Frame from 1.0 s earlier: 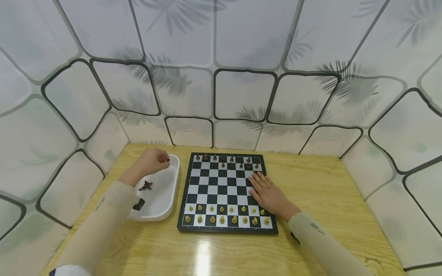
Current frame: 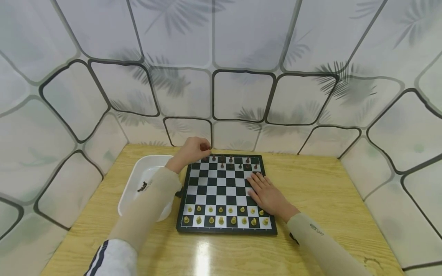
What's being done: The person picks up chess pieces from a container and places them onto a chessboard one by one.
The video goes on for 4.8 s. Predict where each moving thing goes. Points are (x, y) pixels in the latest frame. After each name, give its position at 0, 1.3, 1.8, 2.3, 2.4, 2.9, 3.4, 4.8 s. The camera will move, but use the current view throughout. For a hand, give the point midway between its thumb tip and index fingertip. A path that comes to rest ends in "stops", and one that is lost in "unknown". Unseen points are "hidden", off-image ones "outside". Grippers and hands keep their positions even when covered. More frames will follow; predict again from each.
dark brown chess piece: (209, 148) (241, 148) (248, 151) (251, 153) (251, 154) (255, 159) stops
left hand: (211, 150) (245, 151) (252, 153) (255, 155) (255, 156) (255, 159) (257, 158) (226, 142)

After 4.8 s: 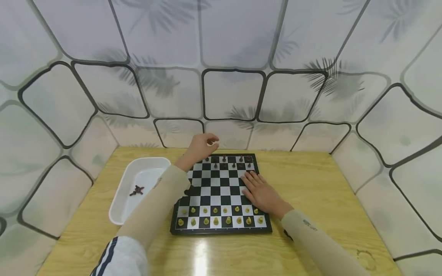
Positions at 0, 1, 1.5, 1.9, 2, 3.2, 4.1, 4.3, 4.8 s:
dark brown chess bishop: (133, 193) (133, 193) hidden hidden hidden (143, 188) (144, 182) (146, 177) (150, 175)
left hand: (219, 142) (160, 162) (146, 177) (145, 182) (145, 183) (148, 189) (147, 183) (149, 178) (155, 177)

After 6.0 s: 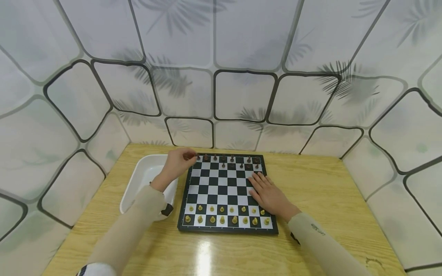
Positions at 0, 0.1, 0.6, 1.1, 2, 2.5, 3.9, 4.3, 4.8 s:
dark brown chess bishop: (194, 156) (196, 155) (208, 151) (218, 149) (237, 151) (241, 154) (240, 158) stops
left hand: (197, 156) (200, 155) (211, 152) (221, 151) (241, 152) (244, 155) (241, 158) (241, 158) (235, 149)

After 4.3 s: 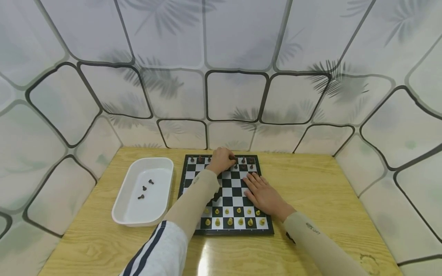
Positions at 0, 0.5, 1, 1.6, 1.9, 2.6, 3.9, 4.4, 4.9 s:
dark brown chess pawn: (151, 182) (151, 182) (151, 182) (151, 182) (151, 182) (151, 182) (155, 181) (154, 180) (157, 165)
left hand: (235, 159) (229, 150) (202, 151) (173, 162) (163, 166) (152, 176) (155, 181) (154, 180) (159, 165)

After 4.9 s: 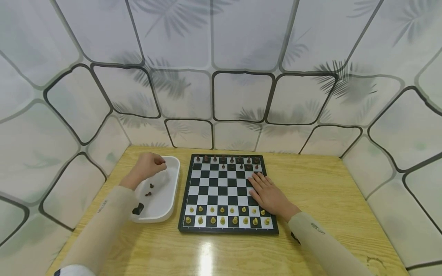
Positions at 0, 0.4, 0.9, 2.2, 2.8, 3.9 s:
dark brown chess pawn: (164, 163) (175, 156) (192, 154) (215, 163) stops
left hand: (166, 164) (177, 158) (193, 155) (216, 164) stops

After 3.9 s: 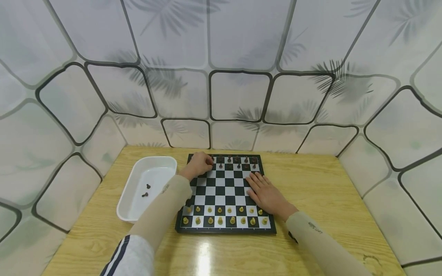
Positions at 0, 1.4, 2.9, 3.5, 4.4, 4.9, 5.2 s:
dark brown chess pawn: (148, 186) (148, 186) (147, 188) (147, 189) (152, 183) (158, 170) (168, 166)
left hand: (213, 165) (171, 160) (149, 191) (149, 195) (154, 185) (162, 172) (171, 166)

